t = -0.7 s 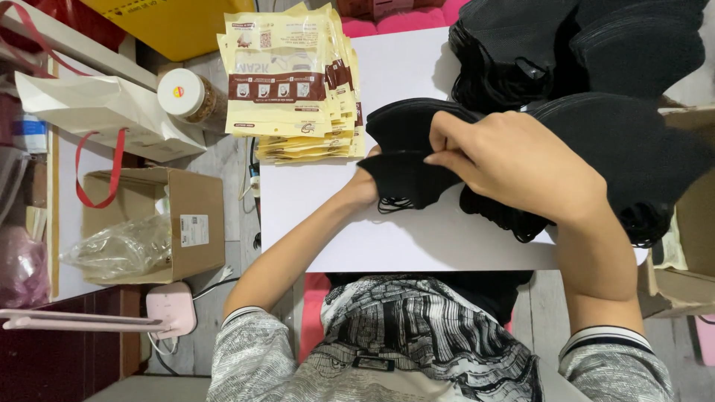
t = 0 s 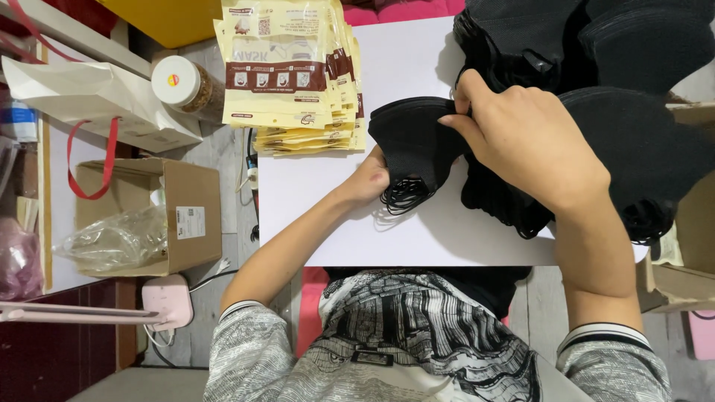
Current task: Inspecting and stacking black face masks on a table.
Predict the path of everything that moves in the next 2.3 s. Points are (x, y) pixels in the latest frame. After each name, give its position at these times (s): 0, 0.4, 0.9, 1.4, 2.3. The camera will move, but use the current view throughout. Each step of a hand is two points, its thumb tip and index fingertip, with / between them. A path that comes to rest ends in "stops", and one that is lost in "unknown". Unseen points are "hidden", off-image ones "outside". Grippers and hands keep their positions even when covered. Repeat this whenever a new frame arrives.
left hand: (416, 176)/(423, 141) (420, 178)/(431, 146) (374, 132)/(418, 131) (415, 156)/(426, 142) (416, 146)/(425, 134)
right hand: (447, 121)/(473, 108) (447, 119)/(474, 107) (447, 118)/(482, 118) (445, 121)/(483, 117) (443, 138)/(465, 109)

